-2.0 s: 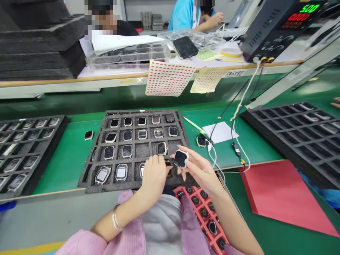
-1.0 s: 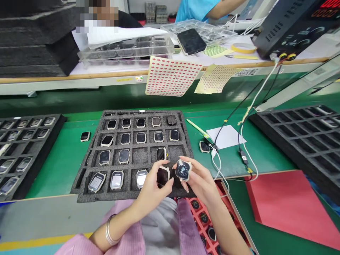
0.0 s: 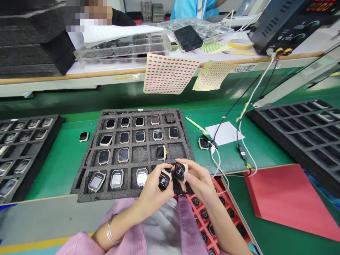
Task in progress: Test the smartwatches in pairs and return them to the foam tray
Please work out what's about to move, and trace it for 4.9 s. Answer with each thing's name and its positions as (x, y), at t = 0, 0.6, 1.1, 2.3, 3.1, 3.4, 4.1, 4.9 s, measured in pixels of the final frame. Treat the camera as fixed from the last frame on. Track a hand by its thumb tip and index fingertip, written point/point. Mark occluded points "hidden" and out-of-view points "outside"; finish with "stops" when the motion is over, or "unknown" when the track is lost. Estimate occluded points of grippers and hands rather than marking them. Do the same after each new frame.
silver square smartwatch: (180, 171) (181, 171) (183, 172) (183, 169) (186, 173) (186, 171) (188, 167) (182, 172)
left hand: (170, 182)/(171, 166) (169, 182)/(171, 169) (169, 181)/(170, 167) (168, 179)/(166, 159) (169, 176)/(170, 163) (175, 187)/(168, 162) (171, 182)/(166, 157) (170, 181)/(171, 166)
right hand: (184, 173)/(176, 160) (185, 174)/(178, 161) (186, 174)/(178, 161) (188, 168)/(180, 155) (190, 172)/(184, 155) (191, 172)/(185, 154) (194, 169)/(188, 152) (187, 172)/(179, 158)

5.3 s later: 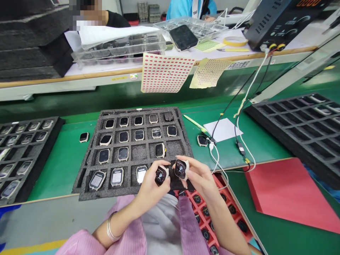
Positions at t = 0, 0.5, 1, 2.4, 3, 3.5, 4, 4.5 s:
silver square smartwatch: (181, 169) (181, 170) (181, 170) (182, 167) (182, 167) (185, 168) stops
left hand: (167, 178)/(169, 164) (167, 177)/(168, 163) (167, 178)/(169, 166) (163, 170)/(165, 156) (162, 172)/(164, 157) (164, 172)/(163, 157) stops
right hand: (185, 169)/(176, 157) (185, 171)/(176, 159) (183, 171)/(176, 157) (185, 164)/(177, 153) (183, 165)/(177, 150) (182, 176)/(179, 156) (185, 171)/(181, 154) (186, 170)/(181, 153)

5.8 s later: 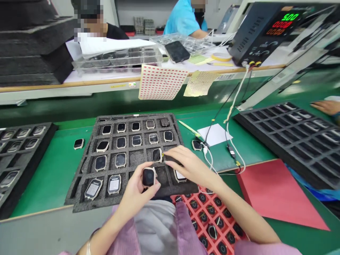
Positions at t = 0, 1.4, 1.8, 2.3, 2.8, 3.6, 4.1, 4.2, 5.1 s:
silver square smartwatch: (149, 177) (122, 140) (123, 141) (123, 142) (122, 142) (122, 141) (121, 142) (122, 140) (124, 137)
silver square smartwatch: (157, 155) (132, 131) (134, 136) (133, 138) (133, 138) (134, 138) (135, 138) (135, 136) (140, 135)
left hand: (158, 181)/(152, 162) (128, 142)/(129, 132) (129, 144)/(131, 135) (129, 145)/(132, 136) (128, 145)/(131, 135) (127, 145)/(131, 135) (128, 144)/(130, 135) (129, 142)/(129, 132) (125, 141)/(128, 131)
right hand: (165, 164)/(161, 156) (138, 131)/(131, 124) (139, 135)/(132, 129) (136, 137)/(130, 131) (136, 138)/(130, 131) (136, 138)/(131, 132) (137, 137)/(131, 131) (138, 135)/(132, 128) (140, 135)/(137, 129)

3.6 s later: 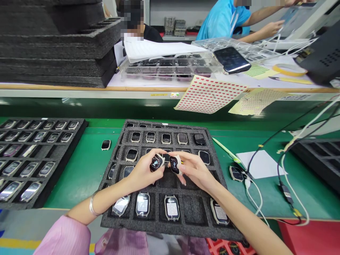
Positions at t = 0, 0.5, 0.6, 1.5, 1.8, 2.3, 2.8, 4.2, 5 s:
silver square smartwatch: (156, 162) (156, 162) (156, 160) (159, 158) (160, 159) (160, 163) (163, 164) (163, 176) (163, 176)
silver square smartwatch: (175, 164) (174, 164) (174, 161) (178, 159) (179, 161) (190, 174) (187, 174) (180, 177) (180, 177)
silver square smartwatch: (150, 179) (150, 179) (150, 179) (150, 179) (150, 179) (150, 179) hidden (161, 157) (162, 157)
silver square smartwatch: (129, 171) (129, 171) (129, 171) (129, 171) (129, 171) (129, 171) (129, 171) (141, 156) (147, 160)
left hand: (161, 167)/(166, 156) (162, 166)/(165, 156) (164, 165)/(164, 151) (160, 162)/(164, 150) (162, 161)/(164, 151) (166, 161)/(166, 155) (170, 175)/(169, 156) (144, 150)/(149, 147) (154, 164)/(151, 142)
right hand: (177, 165)/(168, 154) (177, 164)/(168, 153) (179, 161)/(169, 149) (179, 160)/(174, 149) (176, 162)/(174, 150) (186, 180)/(181, 164) (191, 183)/(186, 166) (155, 153)/(154, 141) (166, 159)/(157, 146)

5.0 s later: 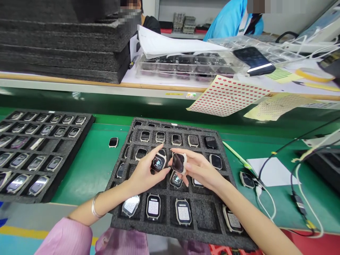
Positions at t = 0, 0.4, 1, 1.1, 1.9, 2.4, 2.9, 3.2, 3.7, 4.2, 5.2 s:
silver square smartwatch: (179, 162) (178, 163) (176, 167) (176, 167) (175, 167) (173, 167) (176, 163) (176, 164) (172, 166) (171, 169) (172, 171)
silver square smartwatch: (158, 162) (155, 163) (155, 164) (155, 164) (155, 163) (155, 163) (154, 160) (154, 161) (151, 162) stops
left hand: (167, 167)/(163, 144) (162, 166)/(165, 149) (162, 168)/(166, 152) (162, 168)/(166, 153) (161, 168)/(165, 154) (162, 167)/(164, 152) (155, 162)/(160, 150) (155, 163)/(160, 150) (160, 166)/(158, 157) (158, 168)/(159, 157) (157, 170)/(159, 160)
right hand: (184, 165)/(172, 149) (182, 164)/(170, 150) (178, 169)/(166, 155) (179, 169)/(167, 154) (176, 170)/(167, 156) (176, 168)/(166, 153) (177, 166)/(170, 148) (177, 165)/(170, 148) (174, 169)/(167, 152) (172, 174)/(163, 157) (170, 176)/(162, 158)

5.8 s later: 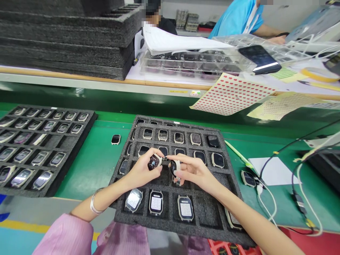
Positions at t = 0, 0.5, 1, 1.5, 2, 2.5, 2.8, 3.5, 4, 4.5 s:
silver square smartwatch: (177, 180) (177, 180) (177, 180) (177, 180) (177, 180) (177, 180) (177, 180) (176, 181) (182, 163) (184, 162)
silver square smartwatch: (175, 169) (174, 168) (174, 164) (178, 162) (179, 163) (170, 167) (159, 176) (159, 173) stops
silver square smartwatch: (155, 161) (153, 161) (153, 160) (157, 158) (158, 159) (152, 160) (141, 163) (136, 166) (136, 168) (136, 171)
left hand: (160, 167)/(162, 158) (159, 166)/(159, 158) (162, 164)/(161, 154) (158, 161)/(163, 147) (160, 162)/(165, 150) (154, 162)/(157, 148) (146, 163)/(148, 152) (140, 166)/(143, 153) (142, 183)/(145, 159) (150, 149)/(146, 150)
right hand: (174, 173)/(166, 156) (174, 172)/(166, 155) (177, 167)/(167, 150) (179, 163)/(172, 147) (178, 163)/(172, 149) (170, 177)/(165, 156) (163, 183)/(154, 166) (176, 178)/(176, 179) (184, 157)/(176, 147) (189, 160)/(177, 146)

